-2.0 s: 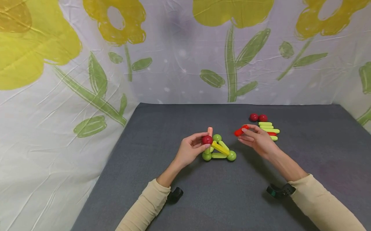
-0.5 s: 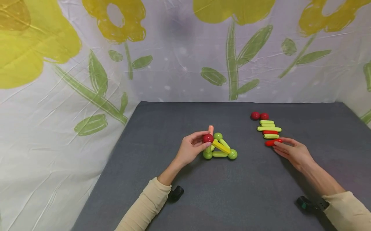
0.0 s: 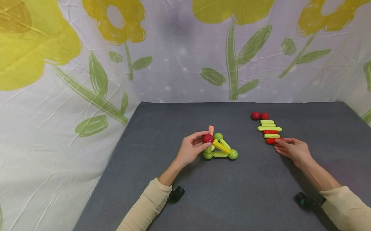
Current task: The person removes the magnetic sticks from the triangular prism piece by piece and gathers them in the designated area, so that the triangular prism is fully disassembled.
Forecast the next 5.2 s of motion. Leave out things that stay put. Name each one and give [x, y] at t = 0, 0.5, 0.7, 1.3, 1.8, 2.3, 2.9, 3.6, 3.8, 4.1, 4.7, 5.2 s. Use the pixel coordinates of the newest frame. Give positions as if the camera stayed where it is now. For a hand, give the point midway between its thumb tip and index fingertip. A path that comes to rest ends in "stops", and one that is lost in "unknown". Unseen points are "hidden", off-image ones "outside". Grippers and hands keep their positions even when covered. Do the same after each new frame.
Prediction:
long pink magnetic stick: [211, 133] [211, 133] [211, 133] [211, 133] [211, 133] [211, 133] [210, 133] [211, 130] [213, 129] [220, 128] [240, 125] [255, 128]
right hand: [270, 139] [274, 139] [273, 138] [263, 133] [236, 131] [215, 127] [205, 133] [205, 131] [208, 128] [215, 124] [235, 122] [250, 126]

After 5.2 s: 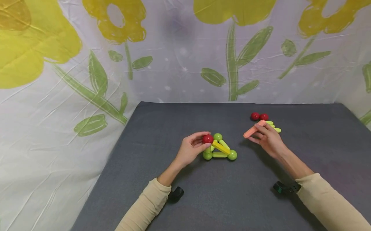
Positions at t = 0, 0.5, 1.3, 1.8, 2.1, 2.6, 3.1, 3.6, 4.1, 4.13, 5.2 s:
long pink magnetic stick: [254, 129] [263, 135] [273, 142] [275, 145] stops
right hand: [250, 126] [259, 129] [270, 137] [272, 141] [274, 141] [277, 139] [266, 142] [246, 142] [226, 144] [224, 145] [216, 149]

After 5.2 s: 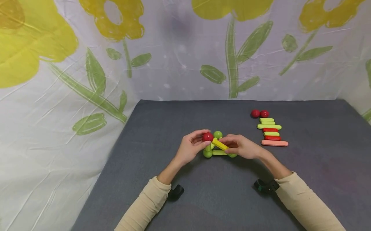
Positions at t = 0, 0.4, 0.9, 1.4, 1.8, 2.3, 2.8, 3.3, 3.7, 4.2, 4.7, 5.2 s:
long yellow magnetic stick: [221, 146] [221, 145] [221, 145] [221, 145] [221, 144] [222, 145] [236, 123] [240, 124] [245, 123] [262, 127] [271, 139] [277, 146]
right hand: [216, 147] [216, 148] [215, 148] [215, 147] [215, 147] [215, 147] [227, 127] [230, 123] [237, 118] [255, 121] [267, 131] [275, 138]

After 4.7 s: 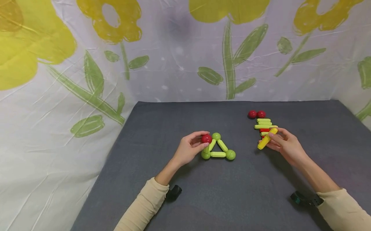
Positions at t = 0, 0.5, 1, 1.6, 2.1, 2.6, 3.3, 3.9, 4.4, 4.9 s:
long yellow magnetic stick: [268, 139] [274, 145] [277, 149] [277, 150] [277, 148] [271, 146] stops
right hand: [264, 131] [272, 138] [275, 145] [276, 147] [275, 146] [276, 143] [266, 135] [231, 130] [210, 129] [203, 132]

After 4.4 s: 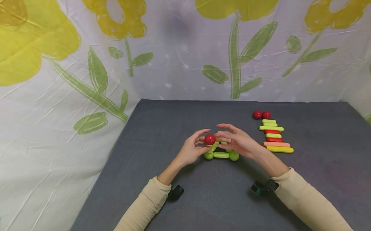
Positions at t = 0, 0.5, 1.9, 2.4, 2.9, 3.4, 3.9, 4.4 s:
red magnetic ball: [210, 139] [210, 139] [225, 131] [247, 124] [264, 118] [277, 112] [282, 113] [278, 116]
right hand: [214, 129] [207, 131] [221, 128] [243, 121] [260, 116] [272, 111] [276, 111] [271, 112]

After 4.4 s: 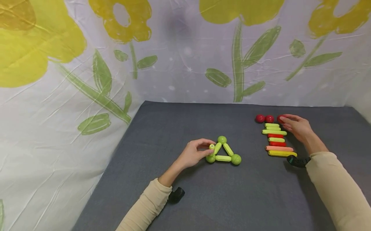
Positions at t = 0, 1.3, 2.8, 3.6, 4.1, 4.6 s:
right hand: [274, 116] [279, 115] [244, 121] [213, 144] [206, 149] [207, 147]

